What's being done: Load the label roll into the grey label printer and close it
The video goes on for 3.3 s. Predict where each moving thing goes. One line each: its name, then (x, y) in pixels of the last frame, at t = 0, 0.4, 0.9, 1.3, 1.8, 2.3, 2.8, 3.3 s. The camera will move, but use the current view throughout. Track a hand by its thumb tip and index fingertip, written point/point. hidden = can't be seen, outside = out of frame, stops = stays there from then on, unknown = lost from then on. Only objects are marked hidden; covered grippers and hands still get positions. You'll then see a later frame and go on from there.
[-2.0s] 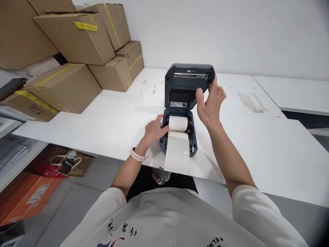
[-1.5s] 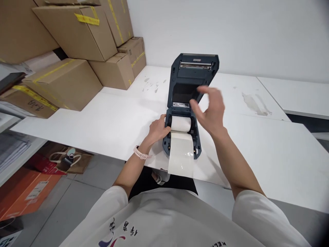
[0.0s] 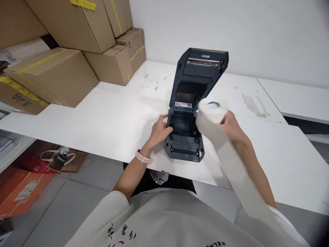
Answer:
grey label printer: (187, 106) (186, 108) (186, 109) (189, 127) stops
white label roll: (212, 115) (181, 125) (183, 125) hidden hidden hidden hidden hidden
left hand: (170, 129)/(169, 117) (170, 130)/(169, 117) (170, 130)/(169, 117) (155, 113)/(157, 111) (206, 127)/(204, 109) (170, 155)/(168, 160) (181, 164)/(174, 183) (170, 153)/(166, 134)
right hand: (195, 126)/(197, 109) (178, 132)/(177, 119) (245, 45)/(228, 42) (220, 119)/(201, 124) (198, 140)/(207, 119) (202, 139)/(207, 121) (193, 145)/(188, 139) (206, 160)/(211, 140)

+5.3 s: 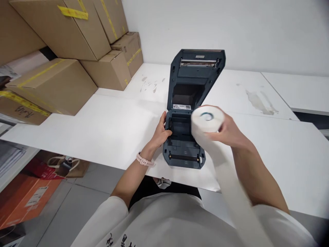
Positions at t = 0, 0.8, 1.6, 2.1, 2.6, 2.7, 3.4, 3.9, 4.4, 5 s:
grey label printer: (185, 108) (184, 112) (185, 135) (185, 135) (186, 137) (185, 136) (186, 135) (185, 115) (185, 110) (184, 111)
white label roll: (207, 122) (182, 129) (182, 129) (182, 129) (182, 129) (182, 129) (182, 129) (182, 129) (181, 127) (226, 126)
left hand: (172, 133)/(165, 111) (174, 133)/(166, 110) (172, 123)/(169, 102) (195, 135)/(191, 114) (185, 178)/(179, 196) (188, 178)/(180, 194) (167, 166)/(163, 143) (175, 128)/(169, 106) (175, 131)/(168, 109) (173, 134)/(169, 109)
right hand: (197, 133)/(197, 111) (217, 87)/(221, 72) (196, 148)/(186, 144) (196, 151)/(196, 132) (198, 150)/(198, 136) (197, 152)/(190, 142) (209, 165)/(208, 145) (212, 97)/(223, 76) (175, 129)/(174, 118) (214, 135)/(221, 116)

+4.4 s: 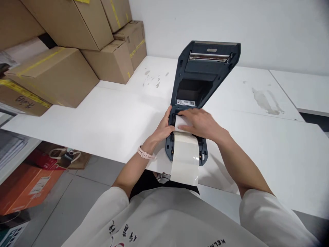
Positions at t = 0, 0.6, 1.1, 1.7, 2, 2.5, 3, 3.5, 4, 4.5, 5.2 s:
grey label printer: (189, 106) (188, 107) (189, 106) (187, 104) (187, 106) (187, 107) (189, 133) (189, 132) (187, 133) (189, 133) (190, 107)
white label roll: (184, 123) (231, 124) (223, 129) (186, 121) (184, 125) stops
left hand: (178, 127)/(172, 104) (176, 130)/(172, 104) (176, 130)/(172, 104) (175, 130)/(172, 105) (176, 130)/(171, 106) (175, 130)/(173, 105) (170, 114)/(166, 99) (182, 135)/(177, 117) (184, 174)/(176, 186) (169, 151)/(165, 134) (176, 127)/(170, 109)
right hand: (178, 125)/(178, 114) (218, 132)/(226, 113) (215, 132)/(219, 119) (186, 131)/(181, 114) (180, 133)/(176, 119) (253, 28)/(231, 25) (201, 139)/(207, 117) (201, 141)/(216, 122) (204, 146)/(190, 140) (192, 163)/(207, 141) (217, 72)/(232, 43)

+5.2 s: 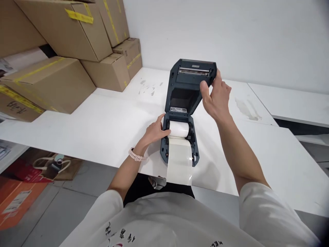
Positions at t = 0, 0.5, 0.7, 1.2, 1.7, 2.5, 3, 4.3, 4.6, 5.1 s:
grey label printer: (182, 113) (181, 111) (181, 111) (181, 113) (181, 108) (180, 113) (183, 135) (184, 137) (185, 136) (183, 115)
white label roll: (179, 129) (176, 128) (179, 129) (216, 132) (193, 122) (179, 129) stops
left hand: (170, 131)/(165, 115) (166, 133)/(165, 115) (166, 133)/(166, 115) (166, 133)/(166, 116) (166, 132)/(166, 115) (166, 133)/(165, 115) (161, 116)/(161, 106) (153, 155)/(158, 148) (163, 158)/(162, 138) (169, 132)/(167, 111)
right hand: (202, 85)/(212, 63) (171, 136)/(170, 122) (177, 137)/(172, 121) (206, 136)/(214, 123) (186, 133)/(187, 113) (222, 64)/(222, 53) (196, 140)/(184, 135) (191, 158)/(188, 142) (202, 161)/(204, 139) (204, 82)/(226, 55)

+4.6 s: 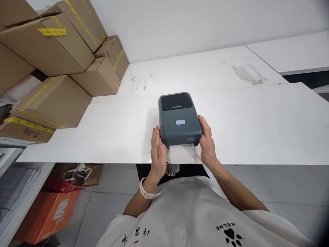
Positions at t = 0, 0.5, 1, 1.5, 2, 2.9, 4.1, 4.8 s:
grey label printer: (179, 119) (175, 99) (175, 96) (175, 97) (176, 98) (175, 98) (177, 119) (178, 119)
white label roll: (176, 115) (176, 115) (174, 115) (214, 102) (199, 107) (176, 115) stops
left hand: (162, 144)/(158, 127) (167, 120)/(160, 101) (163, 121)/(164, 108) (164, 121)/(163, 107) (163, 121)/(163, 107) (163, 121)/(162, 108) (174, 123)/(172, 106) (169, 150)/(173, 168)
right hand: (200, 138)/(200, 117) (184, 58)/(199, 20) (171, 122)/(167, 112) (208, 108)/(209, 91) unknown

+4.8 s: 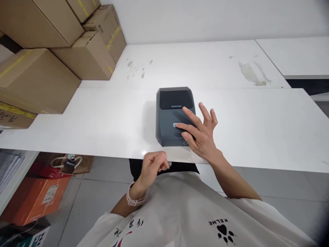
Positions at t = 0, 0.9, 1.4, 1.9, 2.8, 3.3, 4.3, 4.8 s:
grey label printer: (176, 116) (175, 93) (174, 89) (174, 90) (172, 87) (173, 89) (177, 118) (175, 122)
white label roll: (173, 110) (173, 110) (173, 110) (195, 101) (185, 100) (172, 109) hidden hidden
left hand: (164, 149)/(166, 167) (161, 109)/(152, 87) (160, 115)/(158, 101) (159, 116)/(159, 101) (160, 116)/(159, 102) (159, 116)/(159, 102) (171, 115)/(166, 97) (160, 140)/(156, 132)
right hand: (181, 130)/(174, 126) (202, 68)/(224, 19) (168, 88)/(168, 79) (187, 115)/(183, 86) (180, 112)/(179, 92) (170, 114)/(166, 105) (187, 128)/(186, 109) (188, 131)/(185, 116)

